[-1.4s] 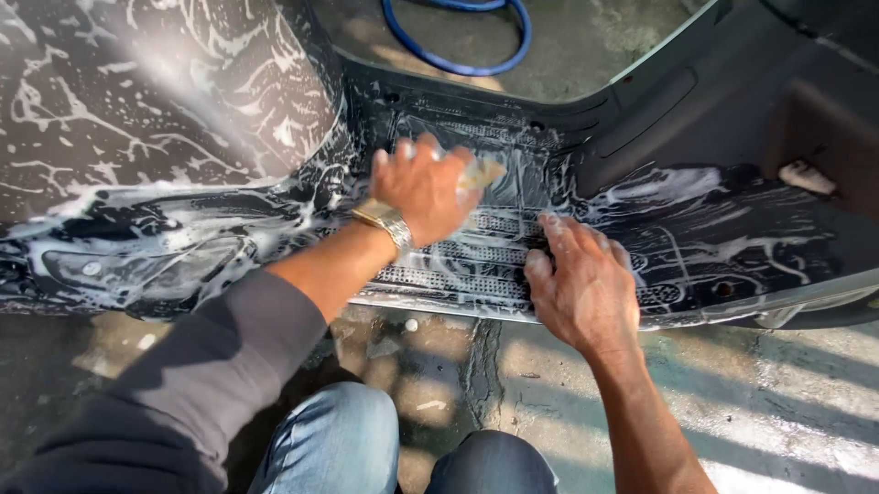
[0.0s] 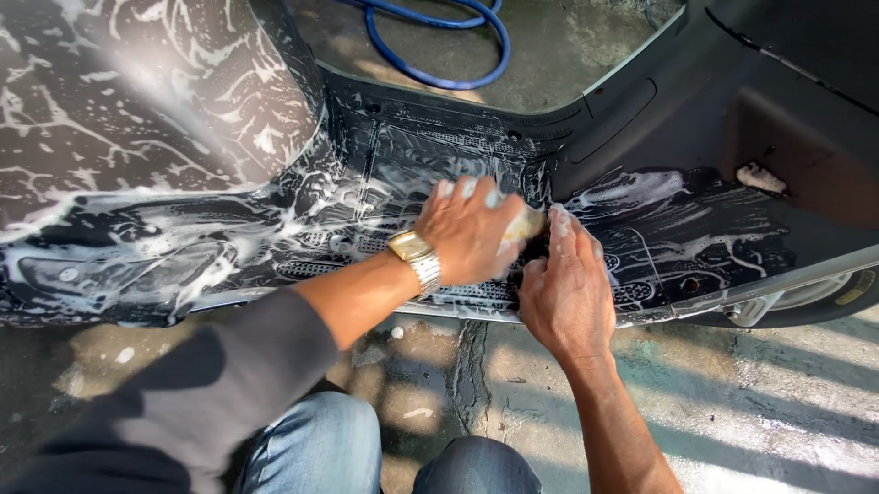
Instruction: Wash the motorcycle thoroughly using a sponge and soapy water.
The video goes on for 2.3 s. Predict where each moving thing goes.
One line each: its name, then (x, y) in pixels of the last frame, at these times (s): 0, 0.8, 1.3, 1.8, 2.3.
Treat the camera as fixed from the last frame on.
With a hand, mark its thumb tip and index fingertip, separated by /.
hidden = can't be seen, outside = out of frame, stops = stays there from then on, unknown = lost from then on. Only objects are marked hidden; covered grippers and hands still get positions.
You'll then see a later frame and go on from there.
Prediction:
yellowish soapy sponge: (521, 225) (520, 207) (476, 174) (455, 213) (459, 150)
left hand: (514, 240)/(503, 216) (518, 219)/(504, 189) (483, 188)/(463, 168) (456, 217)/(440, 195) (452, 174)/(428, 174)
right hand: (538, 265)/(553, 211) (521, 254)/(543, 210) (465, 223)/(489, 170) (495, 193)/(490, 154) (458, 195)/(490, 137)

